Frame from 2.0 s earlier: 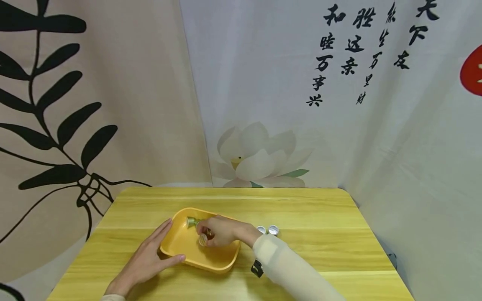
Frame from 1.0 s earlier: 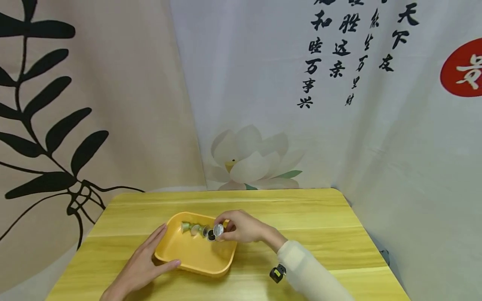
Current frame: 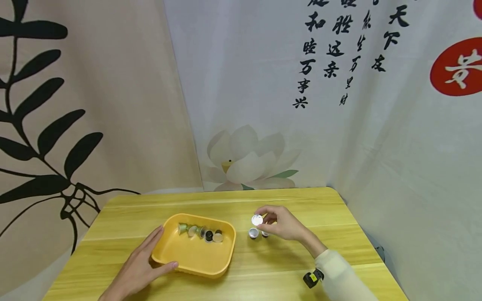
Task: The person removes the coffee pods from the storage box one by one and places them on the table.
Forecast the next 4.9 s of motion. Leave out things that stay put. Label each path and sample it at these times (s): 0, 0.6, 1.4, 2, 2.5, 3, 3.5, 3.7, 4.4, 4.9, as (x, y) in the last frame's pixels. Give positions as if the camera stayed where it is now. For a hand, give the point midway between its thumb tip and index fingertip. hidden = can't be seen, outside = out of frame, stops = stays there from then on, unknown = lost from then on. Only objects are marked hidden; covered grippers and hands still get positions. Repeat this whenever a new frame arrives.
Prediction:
black coffee pod with silver lid: (257, 221) (275, 221) (278, 226) (278, 229) stops
right hand: (251, 222) (269, 222) (272, 228) (271, 230) (272, 231) (272, 231) (272, 231) (272, 230) (271, 228) (269, 221)

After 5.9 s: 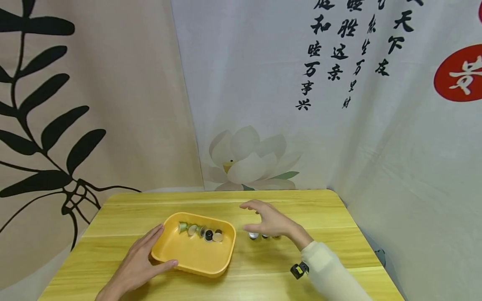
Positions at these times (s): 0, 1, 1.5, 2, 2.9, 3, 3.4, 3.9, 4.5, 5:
black coffee pod with silver lid: (209, 235) (209, 235) (209, 235) (209, 235) (209, 238) (208, 239) (208, 244) (208, 245) (205, 244) (207, 236)
right hand: (237, 217) (207, 227) (206, 232) (203, 235) (202, 239) (202, 241) (202, 247) (202, 248) (200, 246) (201, 237)

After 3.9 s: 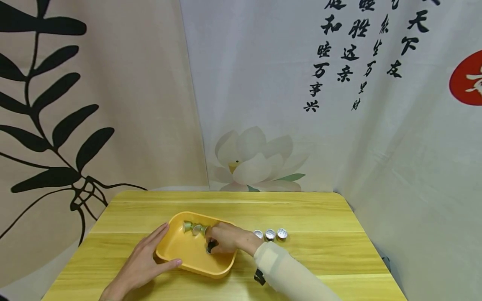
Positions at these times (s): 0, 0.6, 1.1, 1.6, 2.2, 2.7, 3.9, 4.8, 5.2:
black coffee pod with silver lid: (212, 246) (209, 245) (211, 237) (214, 234) (222, 232) (228, 230) (267, 223) (294, 227) (296, 230)
right hand: (205, 249) (204, 246) (205, 237) (208, 232) (215, 233) (222, 232) (259, 224) (285, 228) (287, 232)

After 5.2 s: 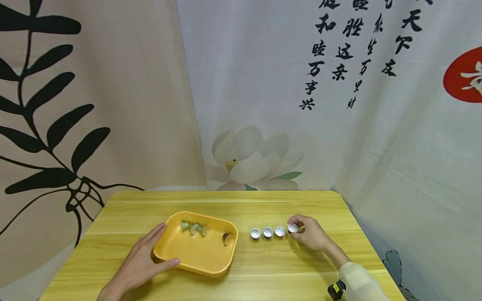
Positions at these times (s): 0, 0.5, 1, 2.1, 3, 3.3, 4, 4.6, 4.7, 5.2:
right hand: (285, 230) (283, 232) (283, 233) (281, 227) (256, 221) (242, 222) (224, 233) (218, 236) stops

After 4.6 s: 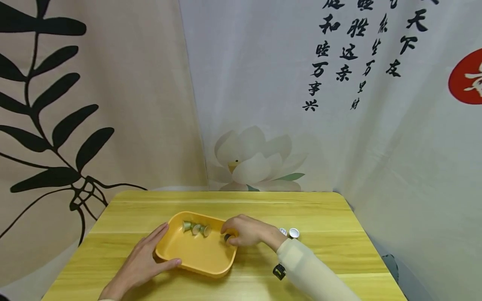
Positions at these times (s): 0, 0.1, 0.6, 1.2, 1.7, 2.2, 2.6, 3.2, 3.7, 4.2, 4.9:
black coffee pod with silver lid: (228, 239) (228, 239) (228, 238) (228, 238) (226, 239) (225, 232) (229, 223) (237, 223) (239, 220) (243, 220) (256, 228)
right hand: (220, 236) (220, 237) (220, 238) (220, 239) (218, 241) (217, 232) (221, 223) (230, 218) (233, 217) (235, 221) (249, 230)

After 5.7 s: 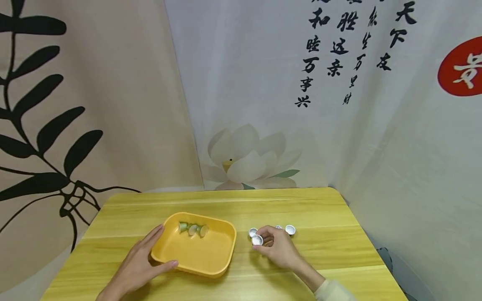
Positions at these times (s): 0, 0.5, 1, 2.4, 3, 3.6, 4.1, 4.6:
right hand: (249, 242) (250, 247) (250, 249) (248, 248) (249, 249) (252, 250) (254, 236) (238, 228)

